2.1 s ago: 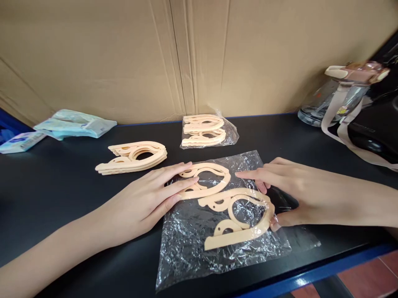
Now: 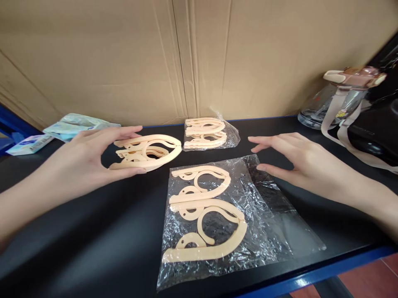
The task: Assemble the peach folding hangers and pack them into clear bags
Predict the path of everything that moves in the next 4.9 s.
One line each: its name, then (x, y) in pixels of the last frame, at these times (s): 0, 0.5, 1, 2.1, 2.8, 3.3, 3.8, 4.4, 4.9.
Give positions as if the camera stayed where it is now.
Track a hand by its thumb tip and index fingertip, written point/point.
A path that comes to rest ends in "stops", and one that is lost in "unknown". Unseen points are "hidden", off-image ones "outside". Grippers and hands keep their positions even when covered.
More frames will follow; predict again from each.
clear plastic bag: (230, 222) (230, 222) (230, 222) (230, 220) (229, 213) stops
peach folding hanger: (148, 151) (217, 196) (230, 178) hidden (229, 176) (210, 177) (205, 180) (204, 181) (209, 186)
left hand: (148, 163)/(140, 129) (198, 210)/(213, 172) (202, 215)/(201, 165) (149, 186)/(176, 186) (151, 186)/(177, 186) (155, 183)/(176, 181) (158, 181)/(175, 173) (166, 182)/(182, 165) (169, 184)/(183, 164)
right hand: (260, 167)/(249, 144) (238, 229)/(228, 189) (250, 193)/(239, 161) unknown

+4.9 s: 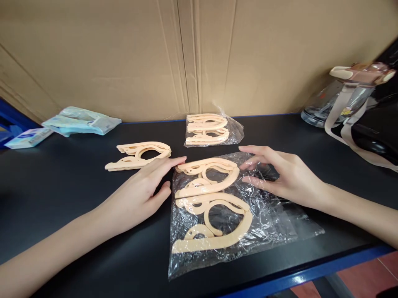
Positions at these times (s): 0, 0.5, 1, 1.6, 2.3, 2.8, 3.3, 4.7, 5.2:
clear plastic bag: (233, 210) (233, 212) (238, 221) (242, 222) (241, 218) stops
peach folding hanger: (139, 154) (139, 154) (139, 154) (139, 154) (139, 154) (139, 154) (141, 154) (227, 210) (308, 170)
left hand: (171, 179)/(184, 160) (179, 188)/(189, 160) (181, 196)/(196, 167) (184, 204)/(199, 172) (182, 196)/(190, 161) (160, 167)/(162, 135) (141, 163)/(136, 135) (218, 226)/(227, 174) (185, 225)/(199, 170)
right hand: (247, 178)/(239, 152) (243, 186)/(232, 159) (243, 181)/(232, 159) (244, 187)/(233, 160) (253, 178)/(236, 157) (263, 172)/(242, 154) (281, 153)/(261, 132) (241, 220)/(220, 195) (315, 178)/(283, 143)

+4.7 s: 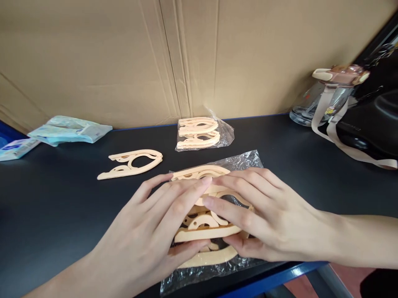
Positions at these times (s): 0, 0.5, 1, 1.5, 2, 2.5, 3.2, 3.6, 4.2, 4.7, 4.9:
peach folding hanger: (213, 214) (293, 169) (269, 205) (244, 222) (218, 231) (212, 233) stops
left hand: (206, 230)/(211, 178) (175, 231)/(188, 175) (173, 270)/(186, 178) (167, 276)/(186, 180) unknown
right hand: (229, 222)/(205, 199) (301, 177)/(270, 144) (293, 216)/(243, 176) (280, 231)/(236, 178) (259, 236)/(220, 181) (253, 231)/(217, 180) (255, 214)/(221, 171) (245, 195)/(224, 154) (246, 195)/(225, 155) (247, 191)/(226, 156) (247, 188)/(229, 155)

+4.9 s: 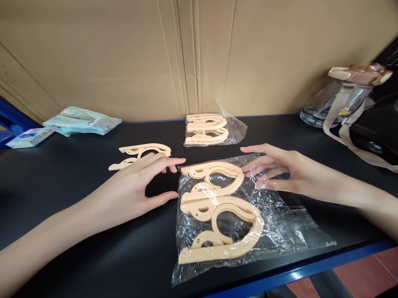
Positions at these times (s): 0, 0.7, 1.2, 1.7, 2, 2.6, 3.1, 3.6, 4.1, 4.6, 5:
peach folding hanger: (141, 155) (141, 155) (141, 155) (141, 155) (141, 155) (146, 152) (213, 180) (286, 148) (285, 179) (251, 191) (233, 194)
left hand: (179, 190)/(185, 162) (179, 192)/(188, 162) (182, 203)/(193, 164) (180, 200)/(194, 163) (157, 173)/(162, 136) (145, 159)/(138, 133) (199, 197)/(189, 147) (221, 206)/(219, 150) (200, 220)/(210, 170) (200, 224)/(209, 170) (204, 221)/(209, 167)
right hand: (258, 186)/(239, 152) (256, 187)/(238, 154) (240, 194)/(230, 154) (238, 191)/(231, 155) (253, 169)/(242, 144) (267, 154)/(256, 135) (253, 211)/(245, 157) (283, 169)/(276, 120) (295, 194)/(262, 154) (280, 208)/(248, 152) (269, 201)/(242, 151)

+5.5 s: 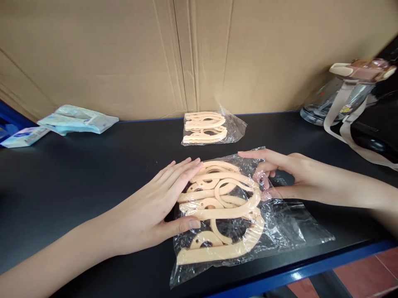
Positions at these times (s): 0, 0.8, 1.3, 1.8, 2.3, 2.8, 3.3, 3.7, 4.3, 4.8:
clear plastic bag: (238, 217) (238, 215) (232, 209) (226, 211) (218, 213) (215, 210) (212, 209) (214, 210) (270, 224) (243, 116)
peach folding hanger: (213, 169) (213, 169) (209, 162) (217, 165) (214, 166) (210, 165) (209, 164) (207, 163) (250, 171) (236, 86)
peach folding hanger: (220, 233) (220, 233) (211, 224) hidden hidden hidden (199, 220) (226, 232) (273, 253) (240, 133)
peach folding hanger: (221, 195) (216, 196) (211, 186) (216, 189) (214, 192) (210, 189) (207, 189) (209, 193) (266, 207) (240, 106)
left hand: (200, 219)/(204, 164) (198, 213)/(214, 175) (193, 210)/(223, 189) (239, 297)/(260, 238) (232, 275)/(248, 246) (238, 257)/(256, 232) (223, 264)/(249, 232) (224, 281)/(255, 248) (238, 128)/(251, 122) (208, 143)/(211, 143)
right hand: (263, 197)/(235, 155) (271, 155)/(255, 140) (268, 170)/(261, 169) (253, 153)/(254, 156) (225, 162)/(226, 164) (224, 160)/(227, 159) (220, 171)/(229, 171) (220, 188)/(222, 175) (272, 195)/(263, 181) (248, 102)/(244, 100)

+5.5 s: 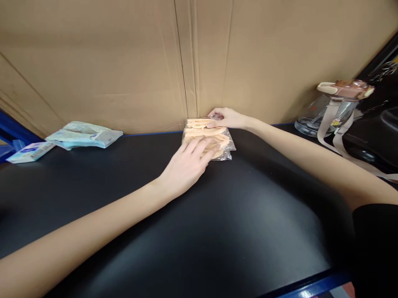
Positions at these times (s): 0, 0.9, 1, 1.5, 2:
left hand: (204, 159)/(215, 148) (210, 156)/(213, 148) (213, 163)/(216, 150) (203, 198)/(200, 171) (202, 201)/(201, 174)
right hand: (207, 128)/(208, 119) (197, 125)/(200, 124) (198, 120)/(200, 120) (237, 183)/(229, 174) (235, 193)/(223, 168)

